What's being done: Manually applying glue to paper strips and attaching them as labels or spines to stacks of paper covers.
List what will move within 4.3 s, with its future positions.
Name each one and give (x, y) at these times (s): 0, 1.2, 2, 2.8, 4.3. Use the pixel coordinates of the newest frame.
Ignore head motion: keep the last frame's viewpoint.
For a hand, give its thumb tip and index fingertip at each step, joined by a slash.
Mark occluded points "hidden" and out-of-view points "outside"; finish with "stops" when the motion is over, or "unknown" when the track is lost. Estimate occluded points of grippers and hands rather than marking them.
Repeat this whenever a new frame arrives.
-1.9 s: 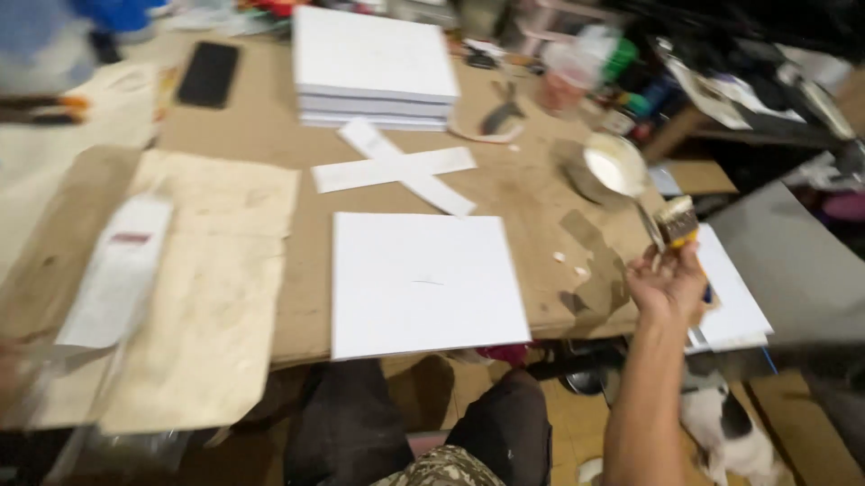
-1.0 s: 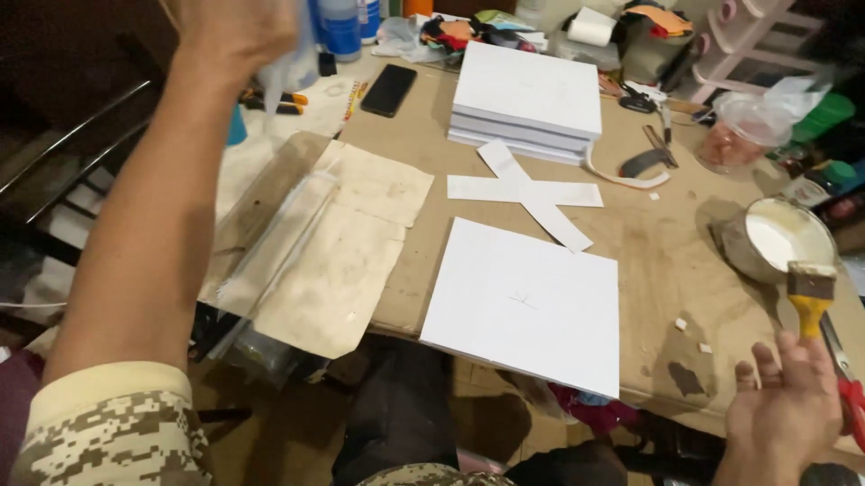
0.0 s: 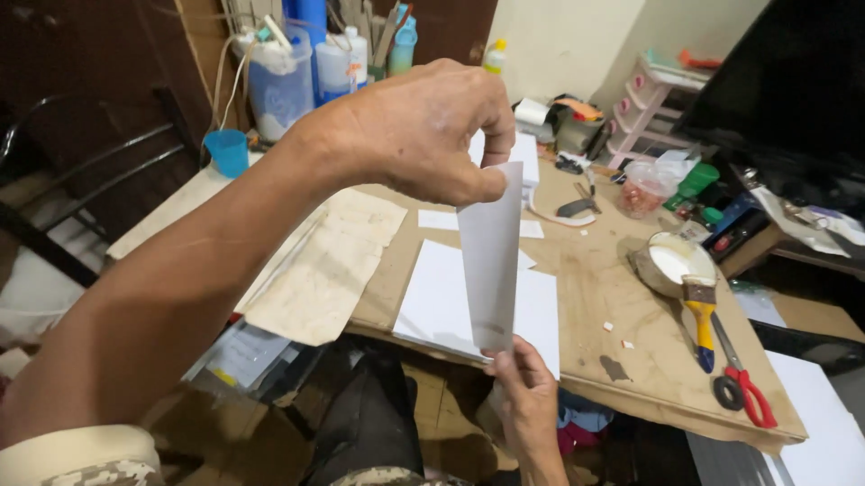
white paper strip: (491, 257) (484, 380) (480, 373) (479, 374) (474, 367)
left hand: (485, 177)/(478, 186) (402, 353)/(394, 348) stops
right hand: (499, 360)/(503, 337) (566, 408)/(568, 416) (560, 399)/(561, 408) (564, 407)/(562, 407) (557, 393)/(555, 397)

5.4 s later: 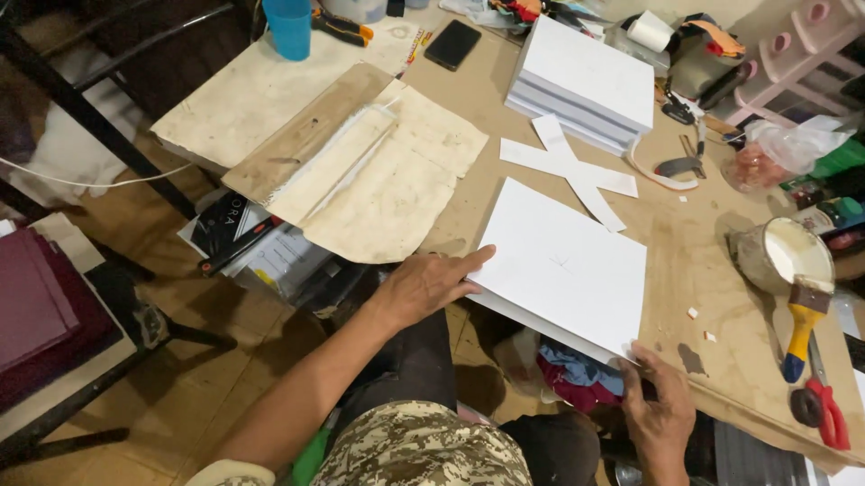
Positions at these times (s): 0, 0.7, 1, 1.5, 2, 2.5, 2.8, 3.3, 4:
white paper strip: (547, 325) (522, 312) (512, 305) (536, 321) (539, 321) (548, 323) (555, 320) (556, 323) (543, 320)
left hand: (476, 288)/(490, 251) (475, 288)/(486, 255) (473, 286)/(481, 255) (468, 299)/(480, 248) (469, 290)/(491, 246) (480, 313)/(488, 307) (485, 295)/(498, 295) (499, 298)/(519, 290) (472, 281)/(490, 257)
right hand: (625, 364)/(635, 348) (504, 324)/(537, 289) (519, 314)/(533, 287) (605, 360)/(616, 331) (609, 359)/(618, 330) (588, 381)/(588, 369) (615, 364)/(610, 350) (567, 351)/(563, 334) (623, 366)/(621, 343)

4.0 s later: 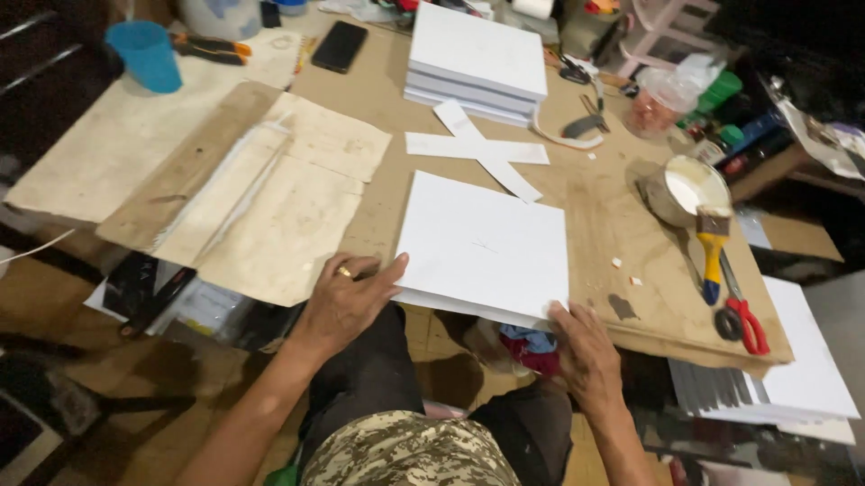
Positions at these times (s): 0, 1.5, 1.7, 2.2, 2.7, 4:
white paper strip: (473, 306) (466, 298) (471, 305) (461, 320) (408, 298) (496, 288)
white paper book block: (484, 247) (484, 247) (484, 247) (483, 259) (469, 282) (503, 231)
left hand: (396, 285)/(403, 259) (397, 286)/(408, 254) (390, 288)/(401, 245) (388, 309)/(407, 248) (500, 349)/(528, 337) (422, 219)/(412, 172)
right hand: (561, 332)/(552, 310) (526, 316)/(523, 300) (542, 326)/(540, 297) (567, 313)/(572, 313) (537, 352)/(526, 340) (602, 237)/(626, 217)

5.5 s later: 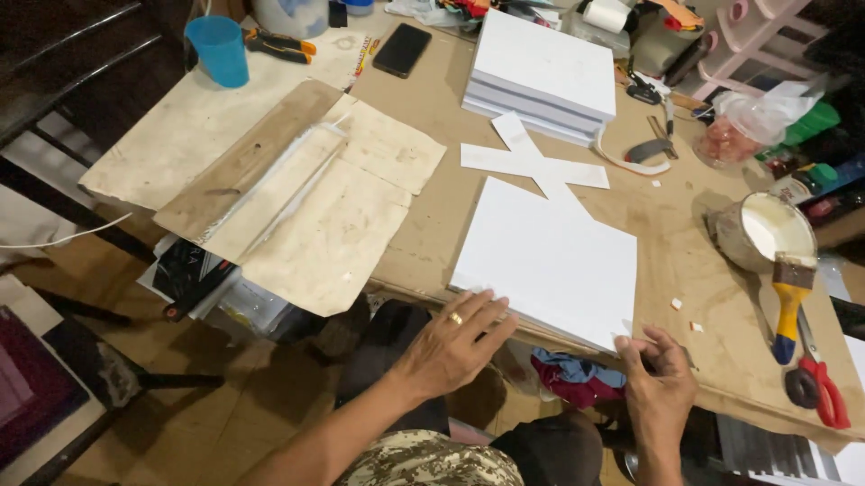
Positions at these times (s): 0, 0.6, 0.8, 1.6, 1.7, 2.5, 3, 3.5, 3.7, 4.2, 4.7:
white paper strip: (541, 324) (543, 324) (541, 321) (537, 322) (535, 323) (529, 320) (533, 325) (526, 319) (526, 320) (542, 328) (523, 313)
left hand: (498, 336)/(512, 319) (482, 317)/(511, 299) (493, 334)/(521, 303) (492, 346)/(539, 311) (493, 345)/(539, 309) (458, 334)/(486, 278) (449, 337)/(474, 264) (449, 324)/(471, 249) (428, 305)/(454, 235) (432, 291)/(463, 239) (454, 288)/(468, 240)
right hand: (623, 338)/(641, 329) (624, 337)/(643, 330) (624, 337)/(642, 331) (572, 352)/(566, 328) (594, 357)/(592, 333) (588, 358)/(606, 333) (472, 307)/(474, 292) (604, 355)/(605, 346) (602, 364)/(614, 331) (453, 293)/(464, 271) (586, 344)/(591, 321)

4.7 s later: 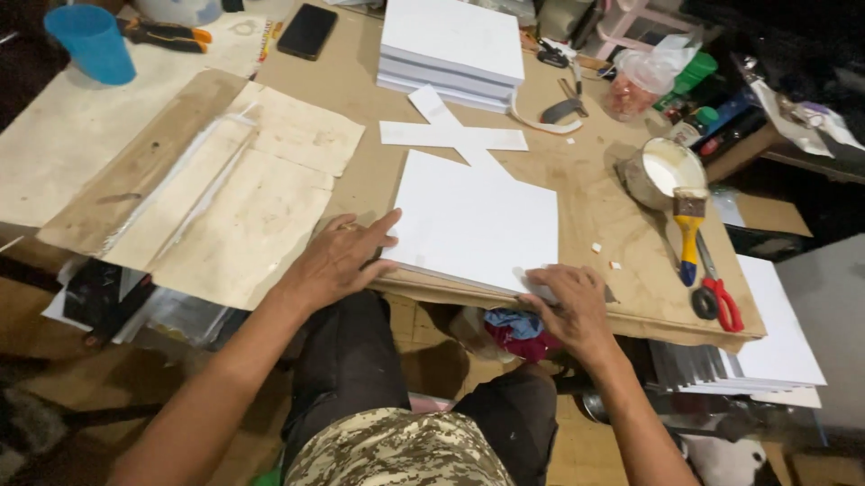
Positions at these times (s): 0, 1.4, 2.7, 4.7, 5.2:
white paper strip: (462, 278) (523, 81) (562, 146) (568, 295) (590, 299)
white paper book block: (473, 220) (449, 149) (515, 212) (543, 286) (554, 292)
left hand: (391, 264)/(398, 215) (423, 128)/(380, 131) (403, 192)/(379, 107) (572, 308)/(570, 170) (615, 319)/(641, 183)
right hand: (523, 297)/(525, 275) (596, 263)/(620, 213) (599, 256)/(603, 237) unknown

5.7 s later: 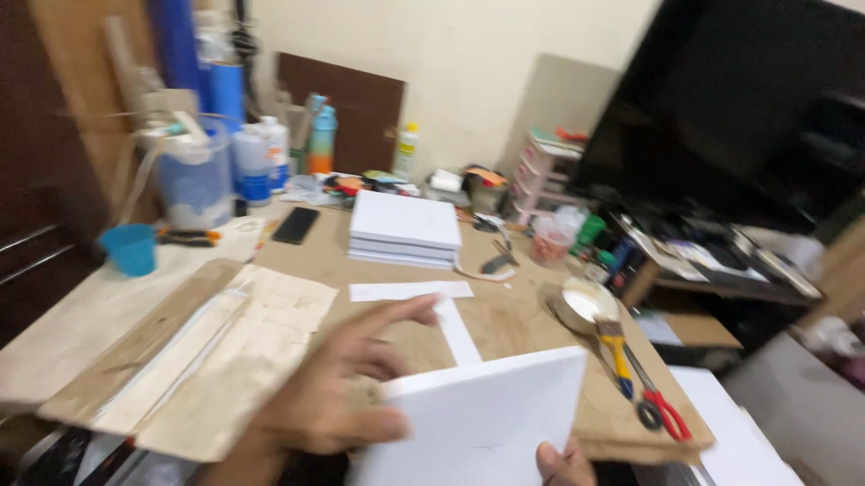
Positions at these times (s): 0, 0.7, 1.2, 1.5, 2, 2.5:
white paper strip: (484, 369) (489, 440) (487, 447) (477, 450) (490, 394) hidden
white paper book block: (480, 432) (460, 467) (462, 472) (451, 479) (472, 440) (612, 306)
left hand: (411, 427)/(420, 336) (430, 426)/(438, 390) (432, 432)/(442, 399) (420, 439)/(414, 378) (407, 419)/(362, 327) (572, 282)/(464, 208)
right hand: (552, 450)/(542, 416) outside/(497, 423) outside/(499, 424) outside/(495, 431) outside/(673, 435) (690, 455)/(691, 419)

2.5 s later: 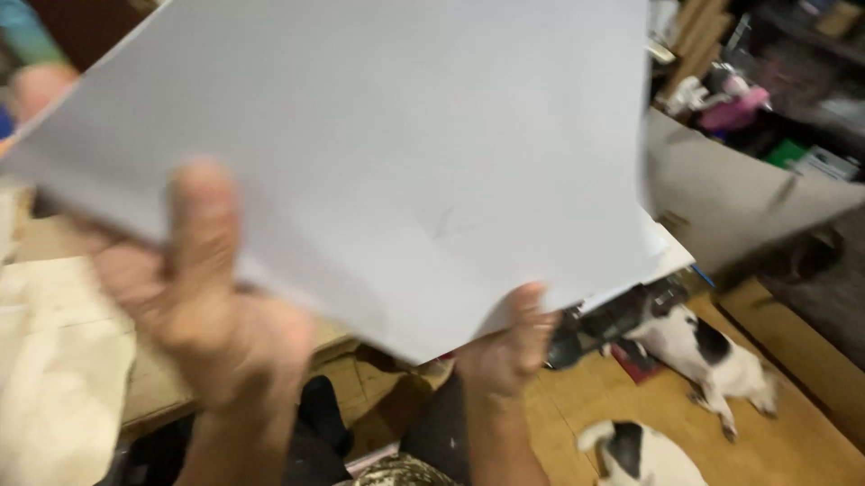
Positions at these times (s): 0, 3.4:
white paper book block: (392, 169) (607, 212)
right hand: (538, 292)/(538, 253) (591, 263)/(606, 244)

